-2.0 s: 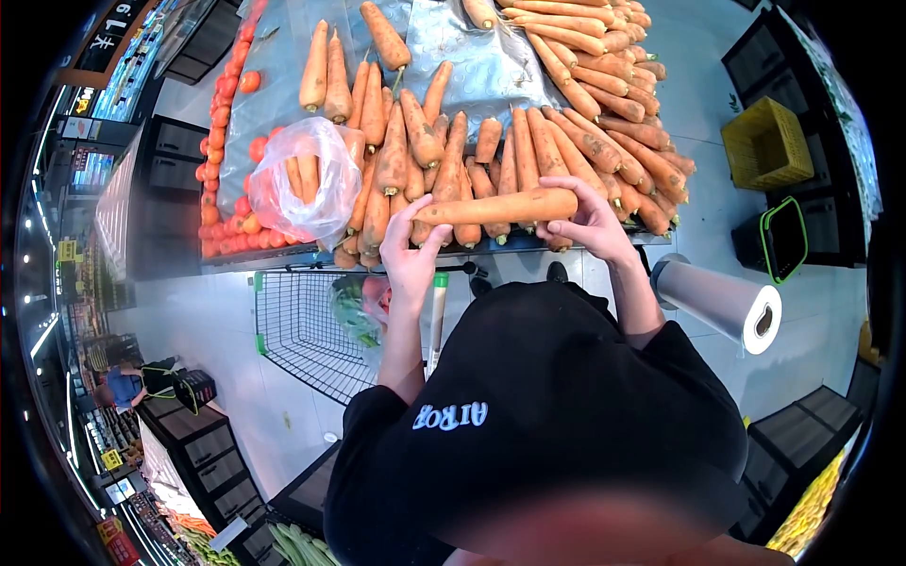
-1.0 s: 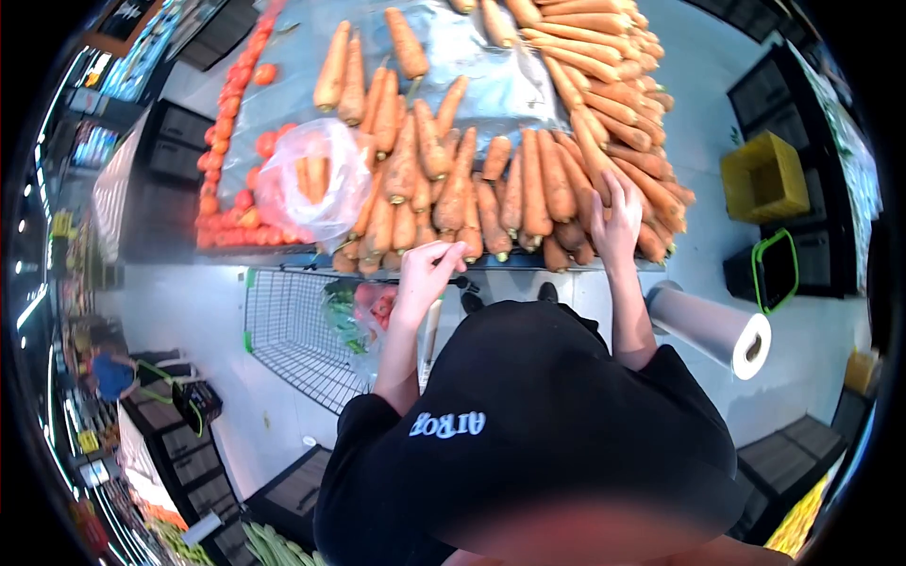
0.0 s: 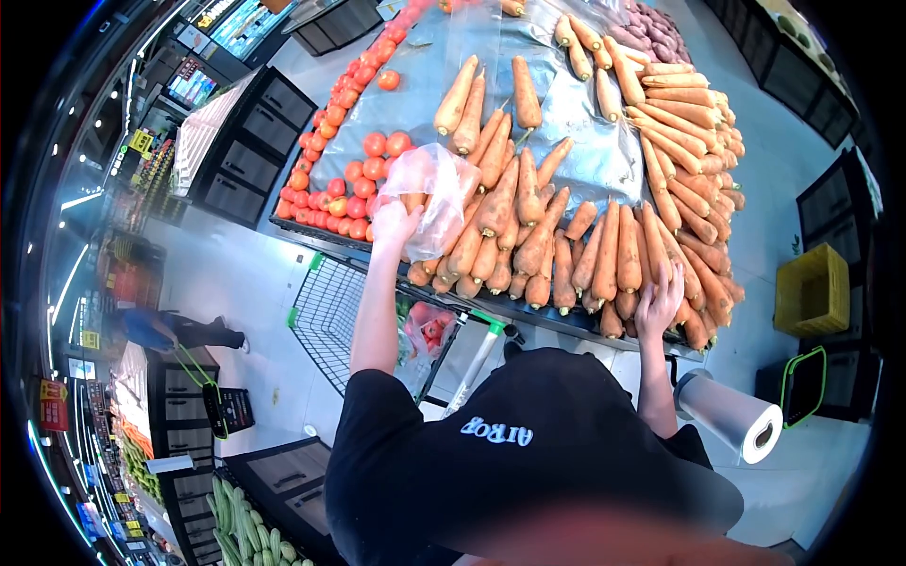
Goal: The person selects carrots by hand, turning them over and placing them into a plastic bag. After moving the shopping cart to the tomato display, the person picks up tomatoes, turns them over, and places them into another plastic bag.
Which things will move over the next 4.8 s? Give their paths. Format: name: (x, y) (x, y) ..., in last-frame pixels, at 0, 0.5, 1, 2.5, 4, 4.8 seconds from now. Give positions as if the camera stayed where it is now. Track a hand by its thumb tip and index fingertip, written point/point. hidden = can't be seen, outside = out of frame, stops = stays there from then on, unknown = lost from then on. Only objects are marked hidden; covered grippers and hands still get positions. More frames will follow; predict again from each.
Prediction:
orange carrot: (413, 201) (413, 191) (359, 211) (579, 274) (631, 251) (631, 251)
left hand: (424, 211)/(399, 207) (416, 196)/(408, 208) (367, 238)/(365, 235) (542, 293)/(541, 272) (424, 185)/(411, 170) (425, 188)/(412, 166)
right hand: (653, 285)/(663, 261) (654, 286)/(664, 261) (650, 285)/(666, 262) (648, 270)/(611, 314) (630, 272)/(651, 249) (630, 272)/(652, 250)

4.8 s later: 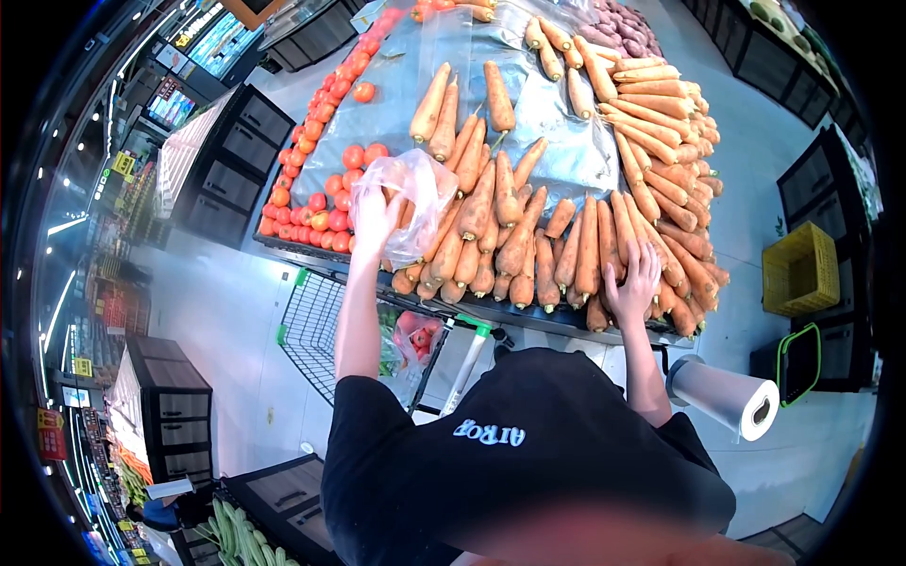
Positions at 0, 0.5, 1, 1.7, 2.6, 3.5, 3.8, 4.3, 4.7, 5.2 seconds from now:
orange carrot: (392, 205) (409, 264) (550, 289) (543, 294) (542, 230) stops
orange carrot: hidden hidden hidden hidden hidden hidden hidden (385, 219) (506, 284) (549, 277)
left hand: (404, 196)/(389, 175) (434, 261)/(395, 242) (529, 307)/(517, 281) (491, 268)/(493, 285) (495, 288)/(489, 297) (419, 194)/(412, 184) (431, 185)/(418, 176) (399, 229)/(370, 208) (493, 297)/(491, 265) (511, 282)/(487, 242)
right hand: (612, 265)/(632, 241) (601, 272)/(618, 247) (576, 283)/(574, 269) (594, 285)/(580, 316) (534, 307)/(535, 276) (537, 317)/(536, 285) (538, 318)/(536, 286) (540, 319)/(536, 292) (514, 315)/(524, 271) (596, 291)/(589, 267)

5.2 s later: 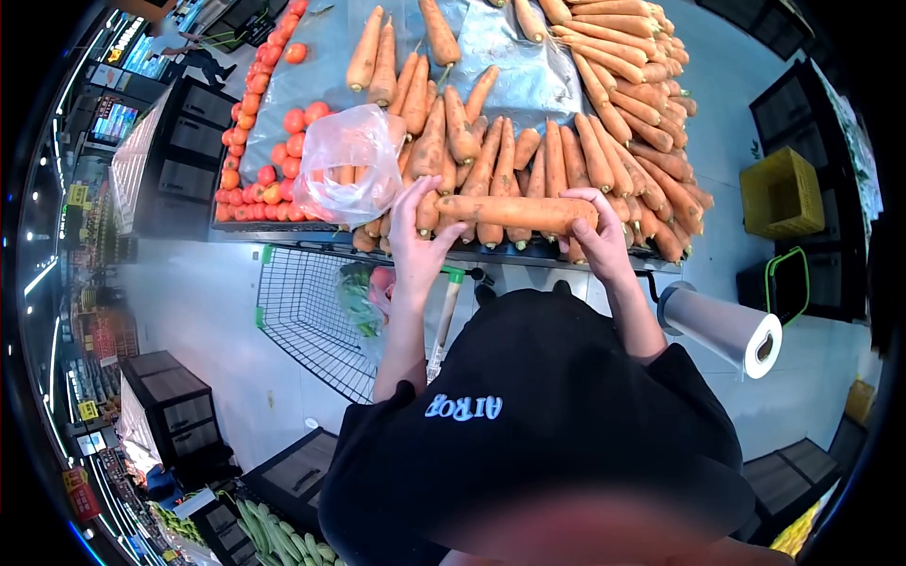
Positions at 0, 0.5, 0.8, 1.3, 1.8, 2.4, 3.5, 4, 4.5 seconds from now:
orange carrot: (517, 212) (505, 217) (500, 217) (511, 221) (527, 160) stops
orange carrot: hidden hidden hidden hidden hidden hidden (365, 183) (361, 179) (333, 156)
clear plastic bag: (348, 166) (348, 166) (348, 166) (348, 166) (348, 166) (348, 166) (358, 172) (367, 169) (371, 170)
left hand: (472, 224)/(439, 184) (470, 219)/(441, 177) (465, 217)/(439, 182) (477, 228)/(460, 202) (476, 226)/(476, 207) (365, 168)/(356, 157) (365, 184)/(358, 172) (353, 169)/(347, 173) (322, 160)/(310, 160)
right hand: (570, 223)/(559, 197) (551, 258)/(547, 209) (571, 216)/(541, 234) (558, 209)/(535, 212) (520, 227)/(526, 182) (525, 232)/(525, 183) (526, 233)/(526, 184) unknown

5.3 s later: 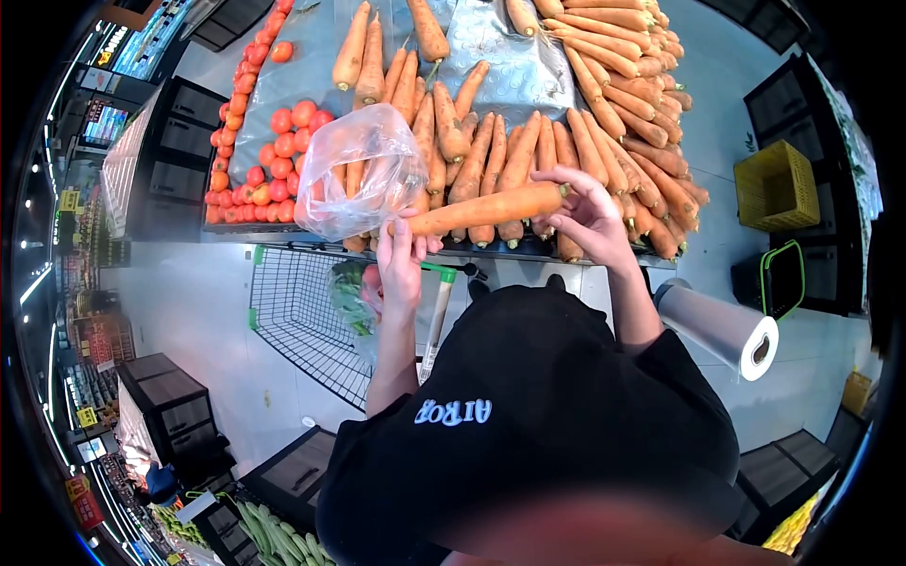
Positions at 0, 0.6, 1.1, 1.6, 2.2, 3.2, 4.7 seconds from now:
orange carrot: (478, 211) (497, 222) (542, 188) (535, 151) stops
orange carrot: hidden hidden hidden hidden hidden (360, 172) (392, 188)
left hand: (395, 221)/(416, 211) (463, 225)/(439, 204) (481, 242)/(453, 204) (385, 195)/(377, 182) (384, 167)/(358, 132) (360, 183)/(344, 166) (345, 230)/(323, 206)
right hand: (554, 219)/(549, 172) (578, 191)/(543, 220) (563, 204)/(571, 176) (518, 220)/(514, 187) (521, 221)/(515, 187) (523, 221)/(514, 187) (515, 227)/(518, 179)

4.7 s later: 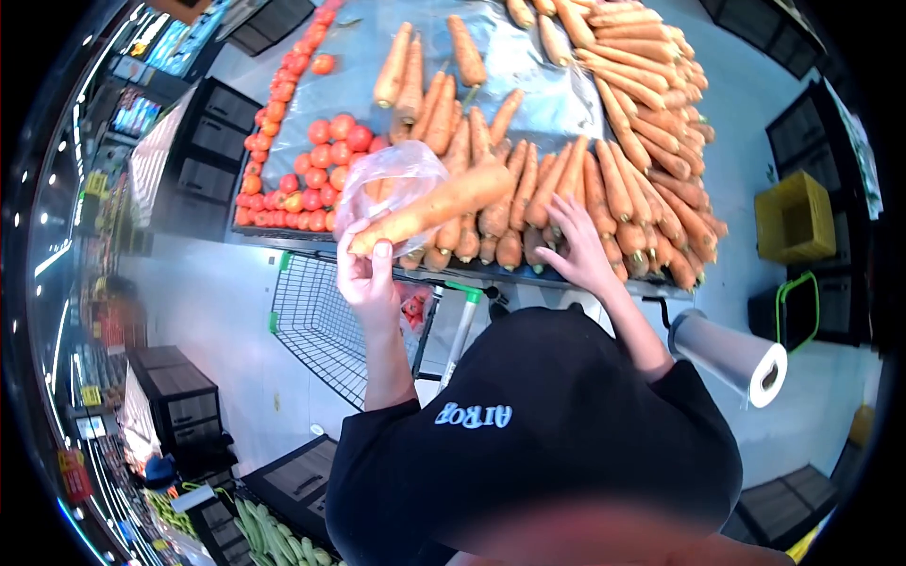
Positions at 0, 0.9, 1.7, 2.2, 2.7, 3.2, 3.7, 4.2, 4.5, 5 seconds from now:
orange carrot: (432, 207) (516, 246) (605, 178) (585, 176) stops
orange carrot: hidden hidden hidden hidden hidden (380, 217) (373, 199) (474, 236) (523, 232) (542, 228)
clear plastic bag: (392, 192) (392, 192) (392, 192) (392, 192) (394, 206) stops
left hand: (384, 243)/(364, 218) (486, 244)/(466, 220) (501, 258)/(491, 233) (397, 197)/(393, 192) (383, 218)/(371, 223) (390, 219)/(370, 225) (356, 204)/(340, 194) (415, 240)/(415, 213) (435, 235)/(433, 209) (462, 242)/(460, 218)
right hand: (543, 252)/(549, 206) (580, 220)/(550, 236) (604, 203)/(618, 180) (572, 222)/(577, 196) (573, 223)/(578, 196) (574, 223)/(577, 196) (575, 224)/(578, 196) (523, 264)/(520, 224) (580, 254)/(573, 213) (599, 231)/(596, 194)

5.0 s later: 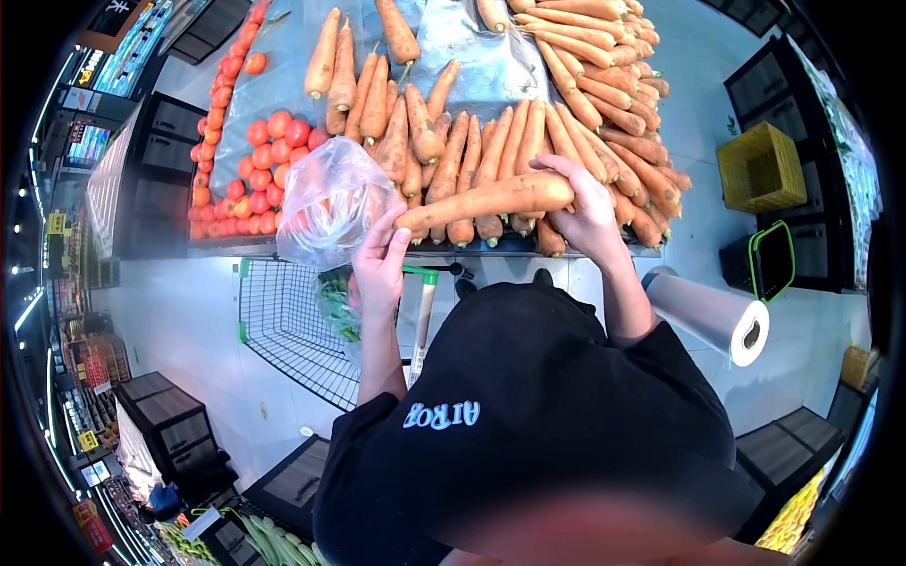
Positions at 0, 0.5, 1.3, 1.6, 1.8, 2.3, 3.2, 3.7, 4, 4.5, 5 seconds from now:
orange carrot: (486, 201) (488, 225) (510, 125) (459, 140) stops
orange carrot: hidden hidden hidden hidden hidden hidden (326, 224) (285, 190) (272, 214) (436, 219) (494, 226)
clear plastic bag: (335, 202) (335, 202) (335, 202) (335, 202) (335, 202) (329, 210) (328, 213) (309, 216) (318, 229) stops
left hand: (402, 226)/(398, 202) (392, 219)/(426, 262) (449, 236)/(443, 226) (420, 230)/(418, 223) (356, 211)/(352, 207) (324, 208)/(311, 198) (332, 221)/(315, 225) (287, 189)/(278, 189) (243, 219)/(240, 215) (355, 239)/(370, 216) (435, 247)/(430, 225)
right hand: (548, 197)/(539, 158) (556, 181)/(535, 198) (505, 155)/(515, 128) (455, 208)/(452, 164) (456, 206)/(452, 165) (459, 205)/(453, 165) (464, 204)/(455, 166) (467, 208)/(457, 170) (466, 209)/(457, 172) (483, 236)/(483, 173) (543, 243)/(539, 205)

